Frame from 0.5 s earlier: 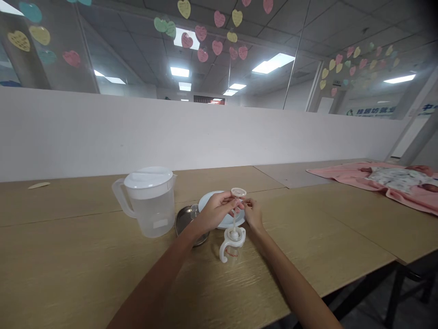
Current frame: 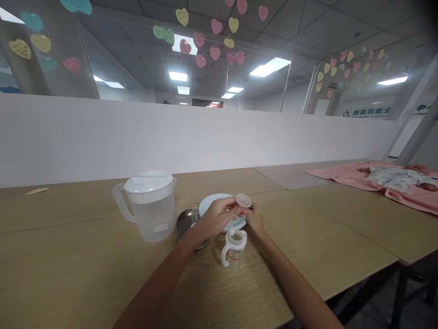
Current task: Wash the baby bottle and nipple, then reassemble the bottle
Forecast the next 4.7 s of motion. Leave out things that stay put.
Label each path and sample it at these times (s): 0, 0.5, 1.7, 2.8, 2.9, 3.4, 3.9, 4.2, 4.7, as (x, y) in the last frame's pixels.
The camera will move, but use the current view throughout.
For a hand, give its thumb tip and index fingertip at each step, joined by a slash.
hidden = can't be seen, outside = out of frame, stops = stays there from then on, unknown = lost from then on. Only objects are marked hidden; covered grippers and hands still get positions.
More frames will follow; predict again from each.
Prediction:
clear nipple with weighted straw: (243, 202) (241, 228) (238, 209) (254, 209) (244, 222) (234, 226) stops
white screw collar ring: (194, 226) hidden (241, 211) (253, 216) (243, 230) (233, 234) stops
left hand: (245, 208)/(250, 208) (240, 234)/(243, 234) (233, 212)/(230, 211) (232, 249)/(225, 226) (235, 255)/(228, 231) stops

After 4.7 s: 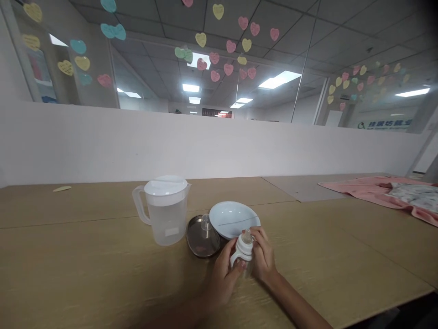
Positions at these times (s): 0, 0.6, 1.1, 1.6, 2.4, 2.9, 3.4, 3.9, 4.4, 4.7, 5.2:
clear dome bottle cap: (205, 223) (205, 223) (205, 223) (205, 223) (205, 223) (204, 226) (202, 228) (251, 241) stops
left hand: (246, 261)/(243, 239) (244, 260)/(242, 238) (243, 257)/(241, 237) (248, 268)/(244, 240) (244, 264)/(228, 226) unknown
right hand: (255, 242)/(245, 236) (245, 266)/(240, 263) (242, 246)/(248, 230) (239, 249)/(245, 234) (243, 249)/(243, 240) (242, 247)/(243, 239) (243, 249)/(244, 240) (244, 253)/(250, 229) (243, 248)/(249, 228) stops

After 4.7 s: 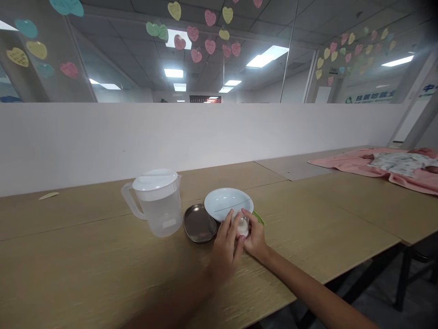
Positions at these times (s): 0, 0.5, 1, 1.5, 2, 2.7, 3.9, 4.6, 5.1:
clear dome bottle cap: (242, 223) (241, 223) (240, 215) (256, 212) (243, 206) (227, 206) stops
left hand: (241, 238)/(241, 215) (240, 238)/(239, 215) (235, 241)/(235, 221) (238, 242)/(238, 220) (237, 241)/(237, 220) (235, 243)/(236, 220) (243, 248)/(233, 218) stops
right hand: (236, 231)/(242, 212) (234, 229)/(240, 210) (237, 223)/(239, 211) (250, 223)/(255, 205) (251, 211)/(245, 201) (250, 210)/(239, 210) (239, 232)/(239, 226) stops

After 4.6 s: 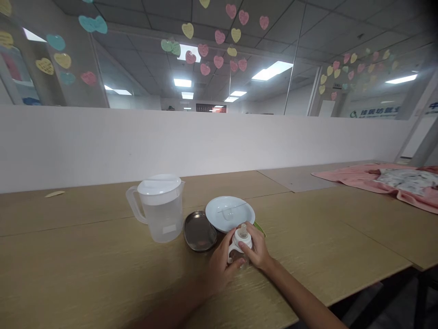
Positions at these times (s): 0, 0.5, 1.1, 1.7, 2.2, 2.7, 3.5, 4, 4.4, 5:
clear nipple with weighted straw: (243, 229) (243, 230) (243, 230) (248, 233) (249, 231) (244, 226) (249, 214) (240, 226) (238, 200) (250, 194)
white screw collar ring: (242, 237) (242, 237) (242, 237) (247, 239) (247, 237) (243, 233) (247, 219) (240, 231) (238, 201) (249, 197)
right hand: (239, 242)/(238, 236) (239, 242)/(238, 236) (239, 242)/(238, 237) (245, 246)/(243, 227) (248, 243)/(248, 230) (253, 231)/(250, 223) (245, 222)/(242, 215) (237, 239)/(234, 223) (236, 209)/(236, 196) (245, 198)/(249, 191)

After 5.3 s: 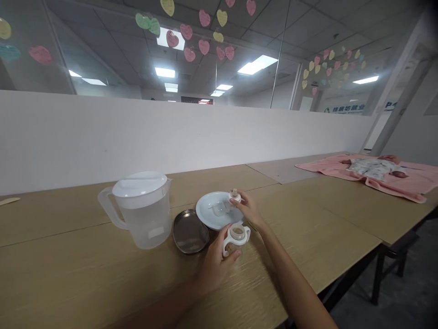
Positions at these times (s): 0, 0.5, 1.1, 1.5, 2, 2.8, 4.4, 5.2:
translucent pitcher with white lid: (145, 210) (145, 210) (145, 210) (145, 210) (145, 210) (145, 210) hidden (166, 193)
clear nipple with weighted straw: (235, 194) (243, 197) (242, 197) (242, 196) (240, 200) (228, 195) (210, 214) (210, 214)
white screw collar ring: (235, 197) (241, 199) (240, 197) (241, 197) (239, 199) (238, 196) (219, 220) (219, 220)
left hand: (238, 252)/(233, 226) (239, 253)/(235, 226) (241, 253)/(234, 226) (240, 253)/(235, 227) (241, 255)/(236, 226) (227, 198)/(225, 190) unknown
right hand: (231, 200)/(231, 193) (234, 199)/(240, 197) (235, 198)/(240, 193) (234, 198)/(243, 192) (234, 203)/(239, 197) (236, 201)/(239, 189) (242, 202)/(239, 211) (243, 233)/(235, 232)

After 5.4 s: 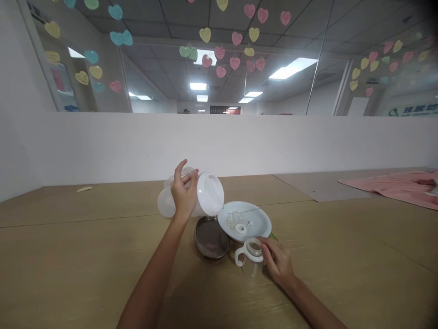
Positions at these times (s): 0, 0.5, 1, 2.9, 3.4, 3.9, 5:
translucent pitcher with white lid: (192, 194) (200, 199) (204, 198) (172, 210) stops
clear nipple with weighted straw: (231, 222) hidden hidden (237, 219) (236, 218) (235, 205) (219, 197)
yellow sponge brush with green handle: (274, 237) (274, 237) (274, 237) hidden (286, 208) hidden (252, 214)
left hand: (197, 173)/(185, 162) (208, 176)/(198, 162) (198, 175)/(186, 163) (234, 220)/(234, 219) (231, 222)/(232, 221) (238, 206)/(231, 197) (220, 197)/(219, 184)

